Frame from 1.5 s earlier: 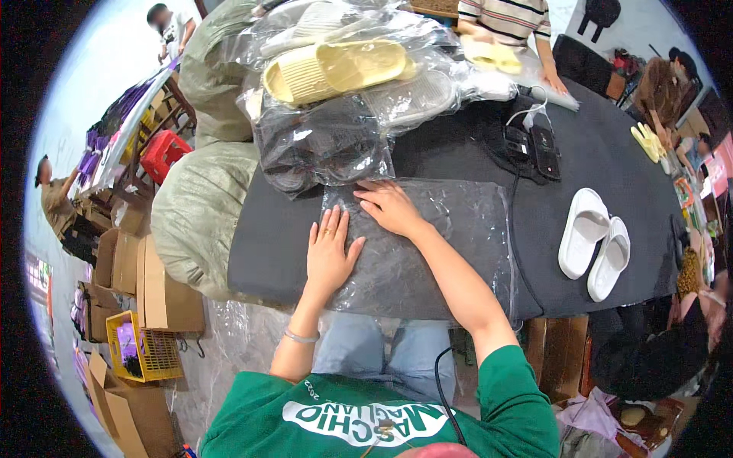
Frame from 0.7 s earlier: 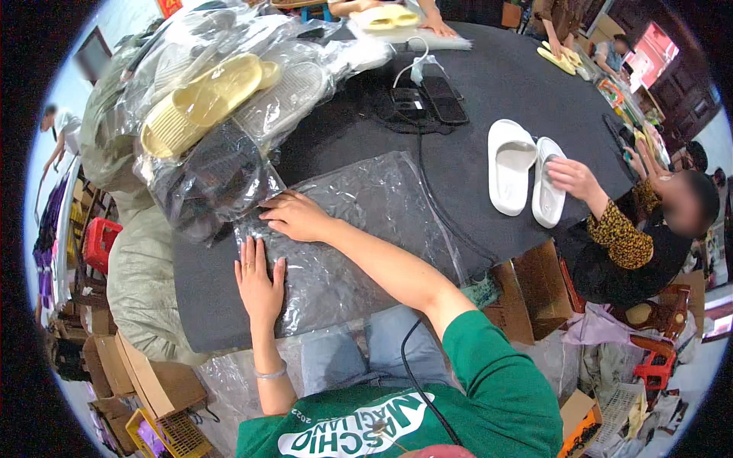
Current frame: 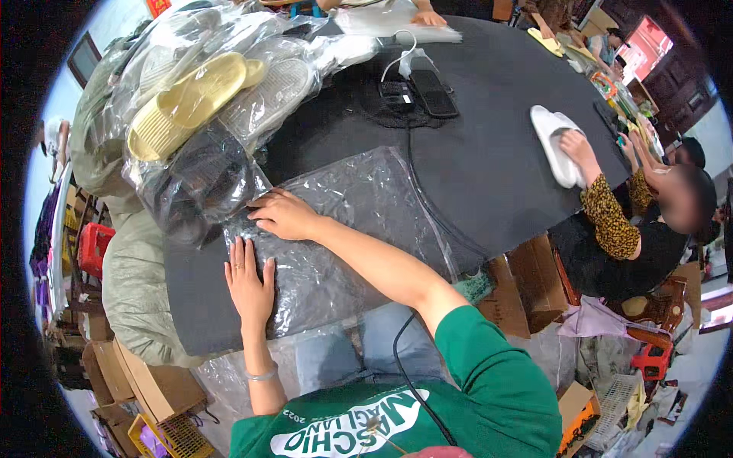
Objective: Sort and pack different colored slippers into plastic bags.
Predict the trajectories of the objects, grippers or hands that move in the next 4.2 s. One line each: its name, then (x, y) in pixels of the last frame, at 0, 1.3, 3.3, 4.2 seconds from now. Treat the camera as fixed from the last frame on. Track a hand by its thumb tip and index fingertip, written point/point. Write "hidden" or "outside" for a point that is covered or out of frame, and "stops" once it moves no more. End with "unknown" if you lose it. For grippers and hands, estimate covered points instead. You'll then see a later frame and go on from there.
pair of black slippers: (200, 183) (200, 183) (236, 231) (302, 255)
clear plastic bag: (200, 183) (200, 183) (242, 245) (316, 244)
left hand: (269, 263)/(247, 242) (302, 196)/(305, 188) (172, 237)/(182, 214) (246, 195)/(246, 183)
right hand: (260, 226)/(252, 219) (276, 225)/(263, 213) (275, 161)/(276, 135) (383, 140)/(382, 132)

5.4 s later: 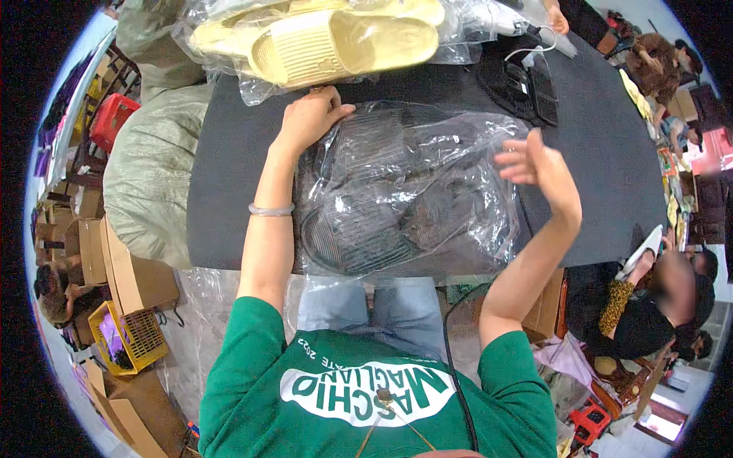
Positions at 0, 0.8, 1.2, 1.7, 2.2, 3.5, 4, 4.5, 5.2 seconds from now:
pair of black slippers: (389, 195) (389, 195) (389, 195) (389, 195) (375, 201) (454, 176) (422, 179) stops
clear plastic bag: (407, 189) (421, 192) (418, 195) (418, 193) (412, 191) (389, 189) (398, 195) (392, 192) (392, 192)
green woven sack: hidden hidden hidden hidden hidden hidden hidden outside (218, 350)
left hand: (352, 110)/(333, 106) (358, 112)/(336, 105) (360, 116)/(337, 109) (355, 111)/(335, 109) (355, 113)/(336, 110) (350, 136)/(338, 101) (336, 151)/(321, 127) (254, 344)/(245, 359) (233, 362)/(241, 366)
right hand: (535, 132)/(504, 149) (544, 226)/(531, 216) (537, 237)/(526, 235) (503, 232)/(488, 216) (390, 199)/(381, 149) (477, 165)/(484, 163) (433, 166)/(455, 157) (434, 157)/(458, 163) (435, 159)/(462, 165)

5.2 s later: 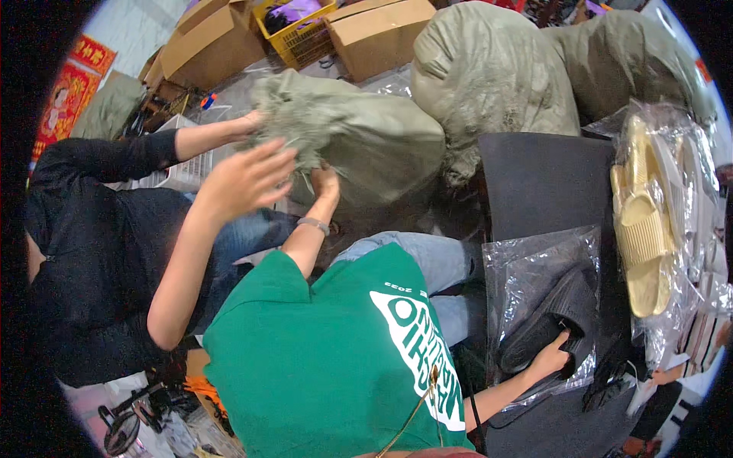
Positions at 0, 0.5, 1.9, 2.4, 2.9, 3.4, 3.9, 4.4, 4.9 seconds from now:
pair of black slippers: (552, 323) (547, 327) (552, 332) (552, 332) (552, 332) (552, 332) (554, 331) (562, 310) (557, 308)
clear plastic bag: (538, 300) (538, 300) (538, 300) (538, 300) (538, 300) (538, 300) (535, 306) (537, 306) (542, 315)
green woven sack: (349, 143) (360, 134) (375, 165) (356, 172) (381, 178) (433, 202) stops
left hand: (333, 159)/(326, 166) (358, 198)/(350, 190) (357, 174)/(364, 133) (239, 231)/(241, 220) (396, 112)/(397, 110) (529, 140)/(549, 128) (502, 288)/(545, 265) (500, 284)/(549, 258) (502, 265)/(549, 249)
right hand: (568, 332)/(558, 351) (566, 333)/(556, 352) (414, 254)/(421, 229) (421, 258)/(425, 243) (419, 295)/(430, 270) (525, 371)/(540, 363) (552, 345)/(561, 353) (566, 320)/(568, 325) (572, 286)/(578, 298)

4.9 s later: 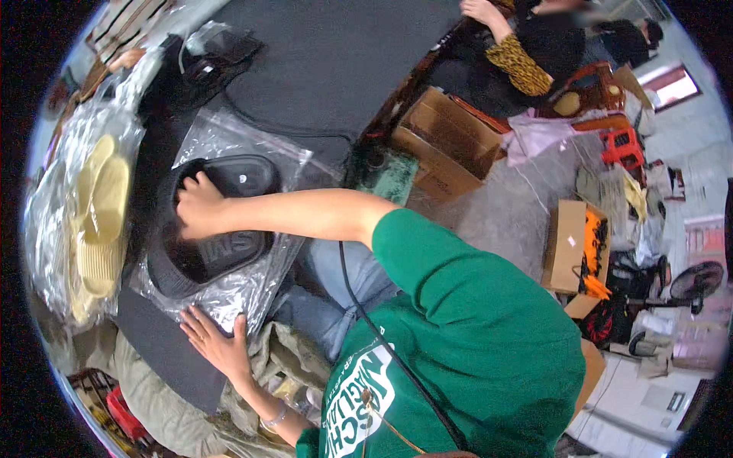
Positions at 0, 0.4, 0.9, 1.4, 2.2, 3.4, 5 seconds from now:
pair of black slippers: (212, 223) (210, 223) (185, 227) (177, 229) outside stops
pair of yellow slippers: (101, 223) (101, 223) (101, 223) (101, 223) (101, 223) (101, 223) (220, 237)
clear plastic bag with sticker: (101, 220) (101, 220) (101, 220) (101, 220) (101, 220) (101, 220) (226, 219)
right hand: (186, 238)/(188, 212) (190, 251)/(190, 231) (193, 218)/(192, 194) (188, 219)/(188, 199) (223, 82)/(215, 65) (214, 163)/(208, 145) (220, 180)/(207, 135)

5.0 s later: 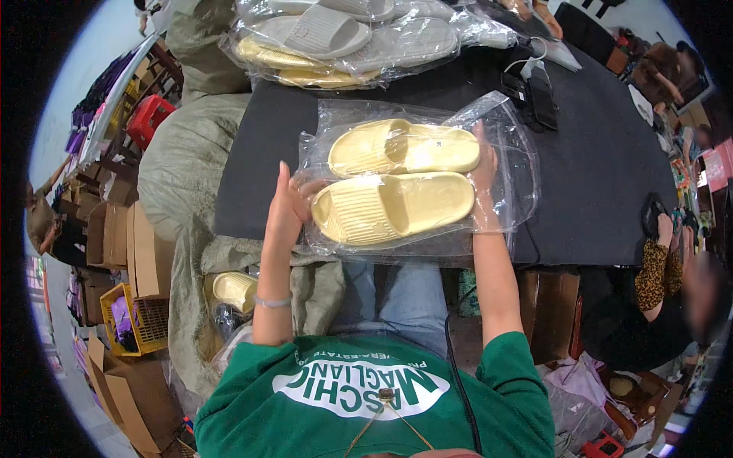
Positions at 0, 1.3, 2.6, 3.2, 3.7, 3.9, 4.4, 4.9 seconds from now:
pair of yellow slippers: (397, 180) (374, 171) (386, 173) (386, 173) (380, 173) (381, 174) (536, 164) (526, 136)
clear plastic bag with sticker: (418, 180) (408, 182) (411, 181) (413, 180) (414, 178) (412, 175) (407, 171) (401, 178)
left hand: (286, 165)/(310, 169) (294, 215)/(294, 223) (324, 196)/(310, 167) (330, 197)/(319, 170) unknown
right hand: (445, 158)/(476, 128) (458, 148)/(455, 143) (469, 145)/(468, 134) (481, 167)/(475, 165) (421, 194)/(413, 158) (390, 186)/(390, 162) (547, 160)/(556, 165) (578, 130)/(560, 110)

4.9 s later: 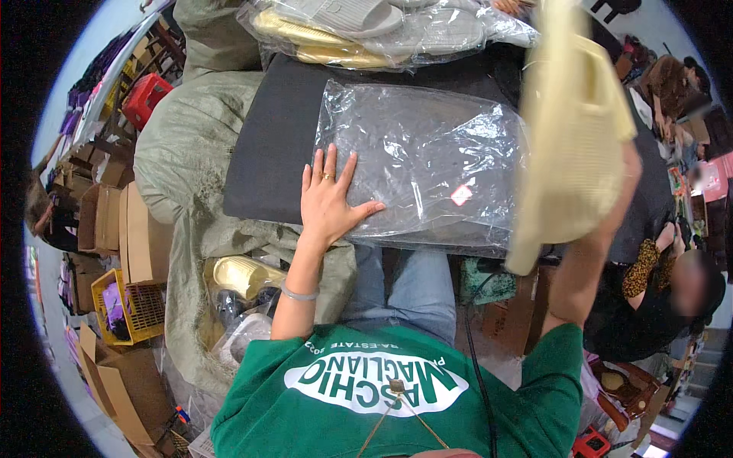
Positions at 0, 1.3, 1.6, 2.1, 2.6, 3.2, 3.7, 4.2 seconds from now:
pair of yellow slippers: (569, 137) (450, 174) (447, 173) (448, 175) (409, 169) (543, 134) (594, 183) (594, 183)
clear plastic bag with sticker: (421, 164) (402, 167) (406, 167) (416, 169) (428, 171) (421, 166) (424, 168) (425, 173)
left hand: (380, 205)/(354, 156) (334, 96)/(316, 85) (329, 79)/(323, 88) (358, 161)/(351, 131) (352, 170)/(351, 142) (359, 165)/(354, 136) (351, 162)/(338, 131) (332, 152)/(324, 131)
right hand: (607, 137)/(592, 116) (455, 162)/(464, 150) (454, 163)/(464, 149) (456, 162)/(465, 148) (411, 161)/(409, 149) (556, 125)/(559, 118) (544, 176)/(548, 164) (513, 196)/(528, 180)

